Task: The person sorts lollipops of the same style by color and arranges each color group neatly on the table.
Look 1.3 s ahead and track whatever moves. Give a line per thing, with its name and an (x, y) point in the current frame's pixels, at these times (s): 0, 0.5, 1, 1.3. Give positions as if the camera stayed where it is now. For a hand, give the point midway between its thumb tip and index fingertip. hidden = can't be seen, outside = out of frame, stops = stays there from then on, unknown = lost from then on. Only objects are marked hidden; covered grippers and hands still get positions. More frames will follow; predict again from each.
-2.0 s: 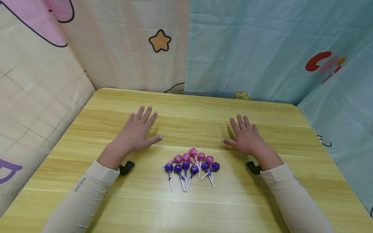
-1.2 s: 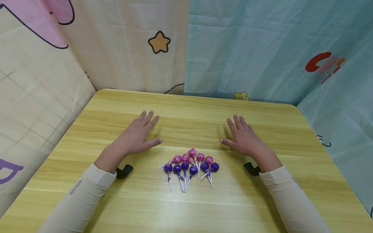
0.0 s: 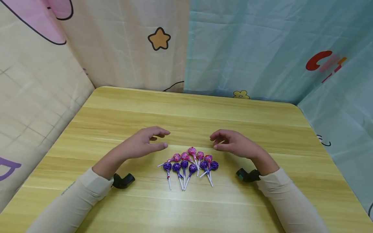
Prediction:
right hand: (211, 144) (207, 154) (207, 159) (206, 159)

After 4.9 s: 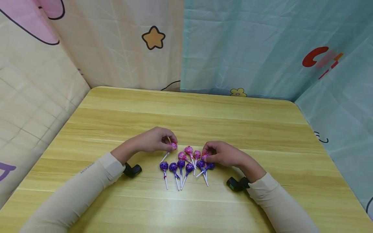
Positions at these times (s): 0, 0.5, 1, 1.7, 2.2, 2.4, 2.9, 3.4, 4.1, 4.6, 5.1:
pink lollipop: (173, 148) (173, 141) (172, 133) (168, 122) (167, 113) stops
left hand: (173, 148) (173, 142) (172, 133) (168, 122) (166, 112) (166, 111) (165, 111) (165, 111) (164, 111) (162, 110) (168, 120)

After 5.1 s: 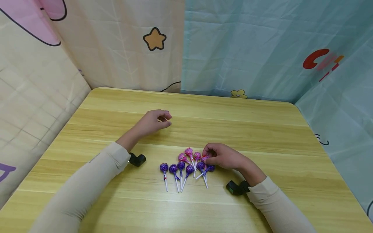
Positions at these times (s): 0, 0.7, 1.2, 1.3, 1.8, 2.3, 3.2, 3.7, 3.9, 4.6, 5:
pink lollipop: (205, 159) (205, 159) (205, 159) (205, 160) (205, 159) (205, 159) (207, 151) (207, 144) (205, 139) (196, 127) (191, 123)
left hand: (169, 122) (180, 147) (181, 157) (181, 158) stops
right hand: (203, 161) (203, 161) (203, 161) (203, 161) (203, 161) (202, 161) (205, 152) (204, 144) (203, 140) (193, 126) (188, 122)

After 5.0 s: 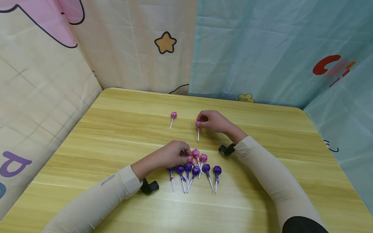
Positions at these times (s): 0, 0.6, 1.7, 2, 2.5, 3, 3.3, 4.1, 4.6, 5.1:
pink lollipop: (198, 125) (189, 118) (181, 115) stops
right hand: (196, 124) (186, 117) (178, 114) (178, 115) (178, 115) (178, 114) (179, 113) (184, 111) (190, 119) (195, 136)

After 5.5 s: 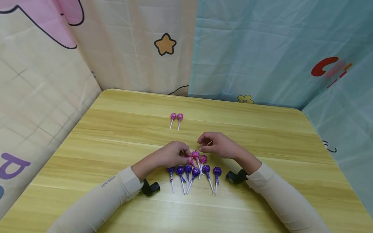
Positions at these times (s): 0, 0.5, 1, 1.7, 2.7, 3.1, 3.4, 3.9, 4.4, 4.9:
pink lollipop: (191, 161) (190, 161) (190, 160) (190, 160) (186, 150) (185, 150) (186, 150) (187, 145) (186, 127) (188, 118)
left hand: (189, 163) (188, 163) (188, 162) (188, 161) (183, 151) (183, 151) (184, 151) (185, 145) (185, 126) (187, 117)
right hand: (198, 147) (202, 156) (201, 160) stops

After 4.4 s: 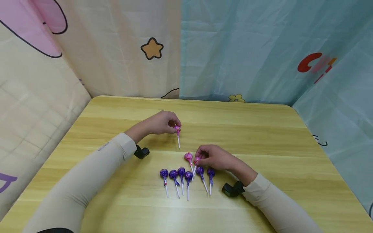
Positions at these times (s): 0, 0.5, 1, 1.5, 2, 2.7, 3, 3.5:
pink lollipop: (177, 130) (179, 120) (180, 120) (179, 120) (180, 121) (178, 121) (178, 122) hidden
left hand: (176, 129) (179, 120) (180, 119) (178, 120) (179, 121) (178, 119) (177, 115) (183, 122)

